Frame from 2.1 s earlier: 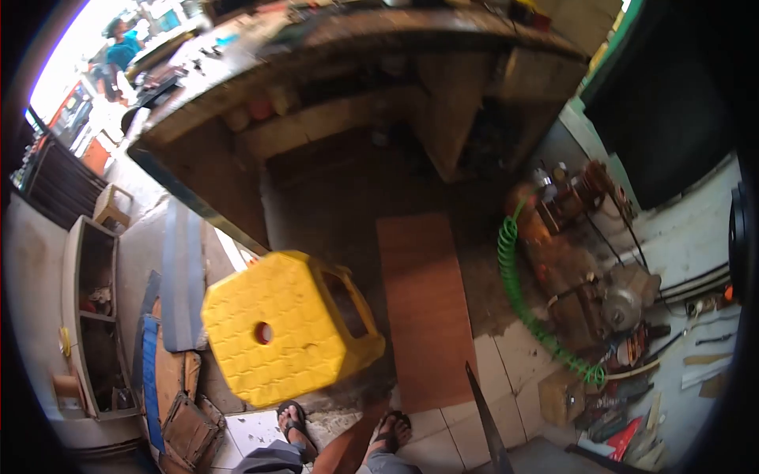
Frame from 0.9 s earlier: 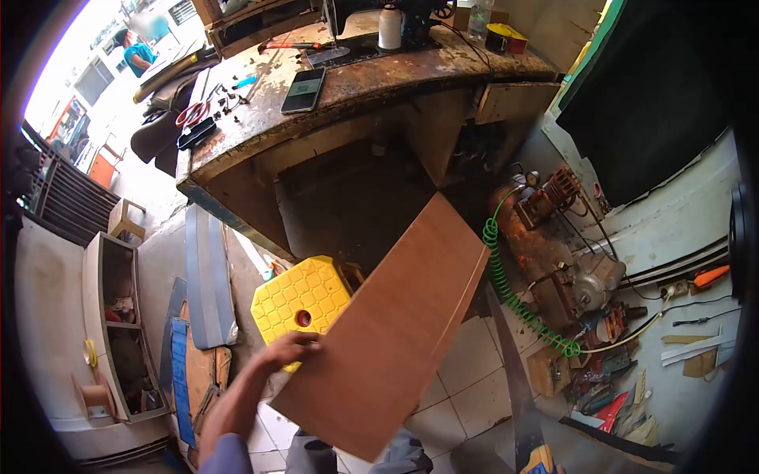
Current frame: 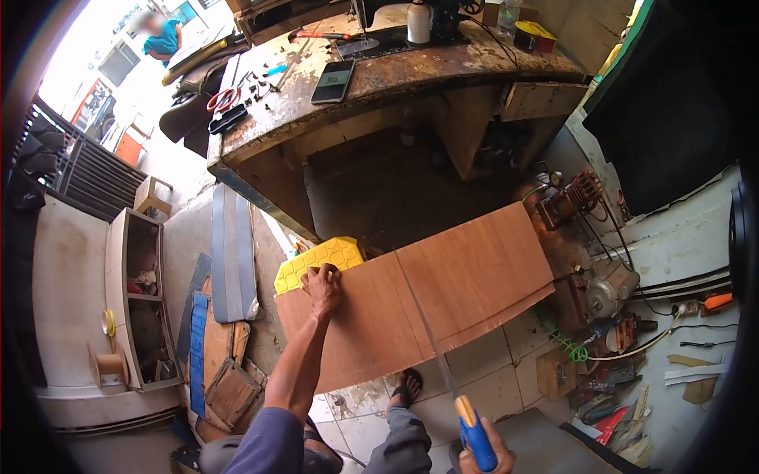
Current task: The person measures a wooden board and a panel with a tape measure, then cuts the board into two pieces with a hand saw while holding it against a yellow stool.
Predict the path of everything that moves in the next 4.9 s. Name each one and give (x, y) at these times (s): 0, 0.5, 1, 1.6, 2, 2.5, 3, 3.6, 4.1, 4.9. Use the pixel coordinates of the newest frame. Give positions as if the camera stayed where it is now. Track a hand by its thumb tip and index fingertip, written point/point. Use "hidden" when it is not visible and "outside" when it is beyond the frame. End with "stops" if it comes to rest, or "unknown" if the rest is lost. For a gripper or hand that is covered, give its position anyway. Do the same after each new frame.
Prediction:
hand saw with blue handle: (447, 373) (440, 345) (412, 329) (404, 332) (403, 315) (410, 324) (413, 317) (408, 304) (416, 334) (415, 339)
left hand: (337, 273)/(334, 271) (338, 265)/(335, 263) (379, 248)/(374, 254) (379, 246)/(374, 256) (379, 246)/(374, 256) (380, 247)/(375, 256) (381, 248)/(374, 250) stops
right hand: (468, 455)/(483, 421) (463, 435)/(481, 398) (421, 415)/(441, 384) (415, 413)/(435, 381) (420, 392)/(433, 360) (432, 394)/(442, 365) (441, 384)/(449, 354) (431, 372)/(441, 341) (436, 403)/(442, 373) (432, 408)/(443, 378)

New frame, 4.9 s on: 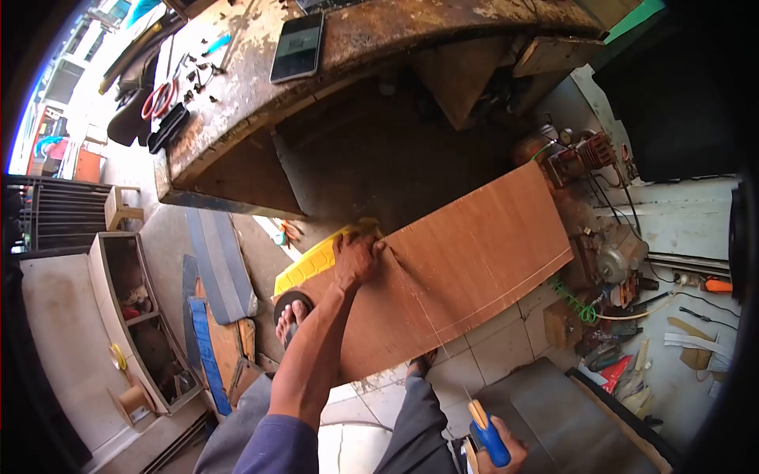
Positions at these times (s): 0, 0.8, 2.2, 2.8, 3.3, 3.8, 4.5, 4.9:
large rectangular plywood board: (439, 273) (448, 265) (465, 258) (468, 259) (471, 261) (472, 259) (477, 260) (479, 259)
hand saw with blue handle: (451, 365) (435, 336) (445, 339) (472, 386) (471, 391) (465, 384) (472, 405) (464, 393)
left hand: (381, 242)/(374, 242) (415, 224)/(402, 209) (442, 243)/(423, 210) (444, 245)/(426, 212) (447, 250)/(429, 218) stops
right hand: (476, 433)/(484, 405) (458, 391)/(464, 361) (468, 400)/(477, 368) (498, 452)/(505, 425) (501, 455)/(506, 432) (487, 440)/(493, 414) (494, 463)/(501, 439) (485, 450)/(492, 423)

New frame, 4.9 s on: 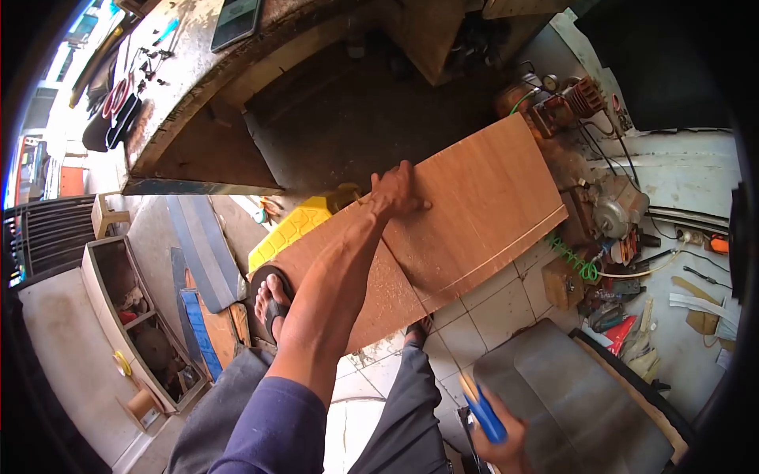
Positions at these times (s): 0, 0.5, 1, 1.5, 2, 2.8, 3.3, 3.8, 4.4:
large rectangular plywood board: (463, 213) (469, 203) (475, 174) (437, 38) (105, 290) outside (163, 455) (171, 400) (163, 361)
plywood offcut with thin strip: hidden hidden (345, 288) (345, 288) (345, 288) (345, 288) (321, 288) (307, 264) hidden
hand saw with blue handle: (455, 365) (457, 366) (441, 346) (483, 330) (523, 316) (414, 304) (437, 266) (364, 334) (180, 322)
left hand: (428, 206)/(407, 173) (428, 207)/(408, 172) (419, 185)/(403, 162) (339, 129)/(313, 121) (115, 421)/(120, 409) outside (199, 470)/(203, 472) (191, 417)/(194, 417) (170, 399)/(178, 392)
right hand: (484, 430)/(489, 399) (487, 432)/(493, 405) (463, 398)/(471, 360) (504, 407)/(521, 371) (501, 414)/(512, 399) (400, 310)/(399, 317) (399, 295)/(410, 298) (339, 309)/(338, 323) (161, 407)/(150, 395)

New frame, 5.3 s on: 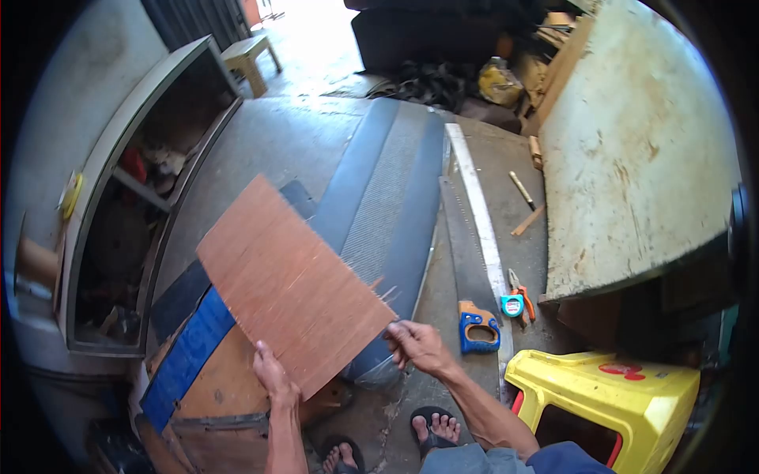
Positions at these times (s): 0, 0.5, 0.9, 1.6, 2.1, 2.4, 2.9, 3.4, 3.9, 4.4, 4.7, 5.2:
large rectangular plywood board: (291, 284) (318, 299) (317, 320) (305, 319) (281, 314) (262, 303) (277, 307) (310, 314) (341, 318) (349, 311) (381, 328) (304, 301)
left hand: (259, 340)/(270, 332) (276, 350)/(286, 341) (279, 364)/(291, 357) (269, 373)/(280, 364) (257, 376)/(270, 369) (237, 378)/(245, 361) (259, 373)/(275, 357) (277, 371)/(293, 354) (287, 376)/(302, 360) (294, 375)/(309, 364) (307, 374)/(321, 377) (257, 374)/(275, 372)
right hand: (389, 330)/(385, 333) (425, 329)/(413, 346) (413, 359)/(409, 371) (414, 367)/(422, 371) (412, 396)/(422, 394) (419, 354)/(416, 346) (439, 354)/(415, 365) (395, 394)/(387, 388) (437, 334)/(412, 329) (458, 301)/(426, 294) (469, 282)/(447, 288) (437, 317)/(427, 304)

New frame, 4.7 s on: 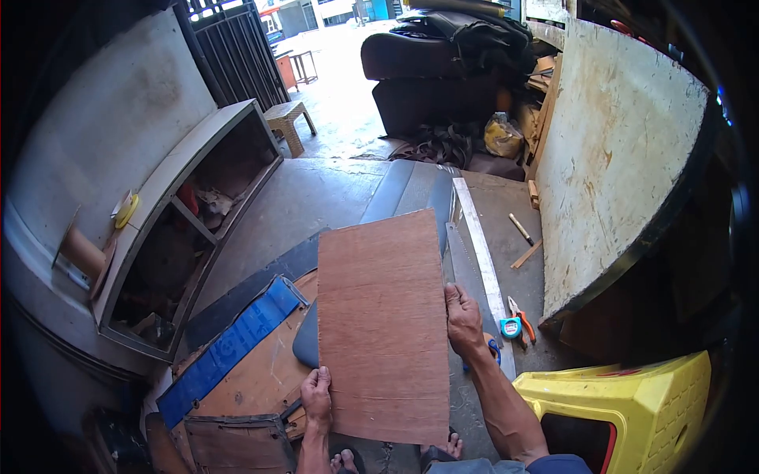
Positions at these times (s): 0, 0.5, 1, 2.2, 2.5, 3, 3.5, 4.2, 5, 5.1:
large rectangular plywood board: (383, 326) (326, 307) (344, 308) (374, 312) (329, 316) (320, 344) (319, 342) (341, 365) hidden hidden
left hand: (321, 368)/(333, 373) (280, 361)/(295, 363) (295, 359)/(305, 373) (342, 363)/(342, 354) (307, 364)/(306, 362) (335, 390)/(334, 389) (367, 324)/(363, 314) (438, 336)/(429, 342) unknown
right hand: (447, 284)/(432, 292) (426, 316)/(422, 311) (417, 333)/(414, 342) (451, 330)/(452, 344) (466, 334)/(469, 352) (457, 364)/(462, 359) (475, 367)/(475, 355) outside unknown

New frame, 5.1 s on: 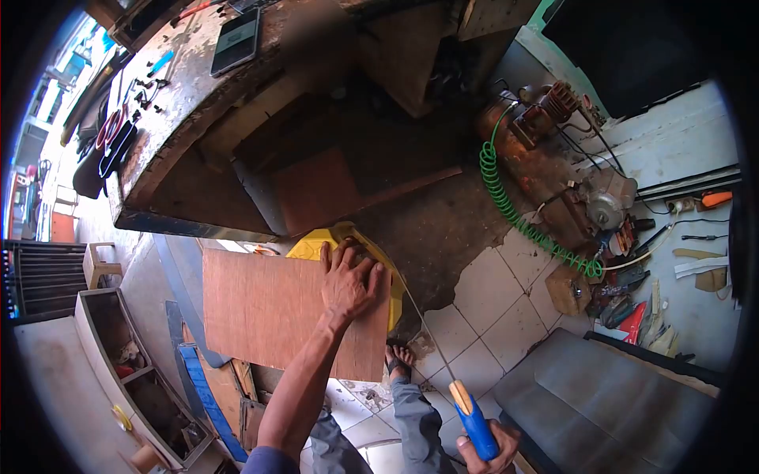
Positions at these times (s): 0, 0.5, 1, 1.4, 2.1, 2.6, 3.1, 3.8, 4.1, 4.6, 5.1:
large rectangular plywood board: (295, 314) (297, 308) (296, 310) (295, 308) (298, 310) (321, 319) stops
hand saw with blue handle: (441, 353) (432, 327) (420, 329) (424, 330) (454, 320) (469, 330) (439, 347) (421, 331) (426, 326) (434, 322) (425, 301)
left hand: (377, 267)/(370, 259) (380, 265)/(368, 262) (380, 264)/(369, 261) (379, 268)/(370, 265) (384, 266)/(374, 263) (315, 217)/(309, 214) (383, 270)/(372, 258) (377, 263)/(368, 253) (376, 264)/(368, 253) (373, 259)/(362, 248) (373, 260)/(363, 248)
right hand: (458, 439)/(462, 438) (459, 443)/(466, 440) (451, 432)/(452, 432) (447, 426)/(452, 417) (456, 401)/(462, 405) (475, 415)/(479, 418) (448, 436)/(455, 435) (440, 429)/(447, 423) (440, 425)/(444, 419) (450, 426)/(454, 407) (444, 407)/(448, 392)

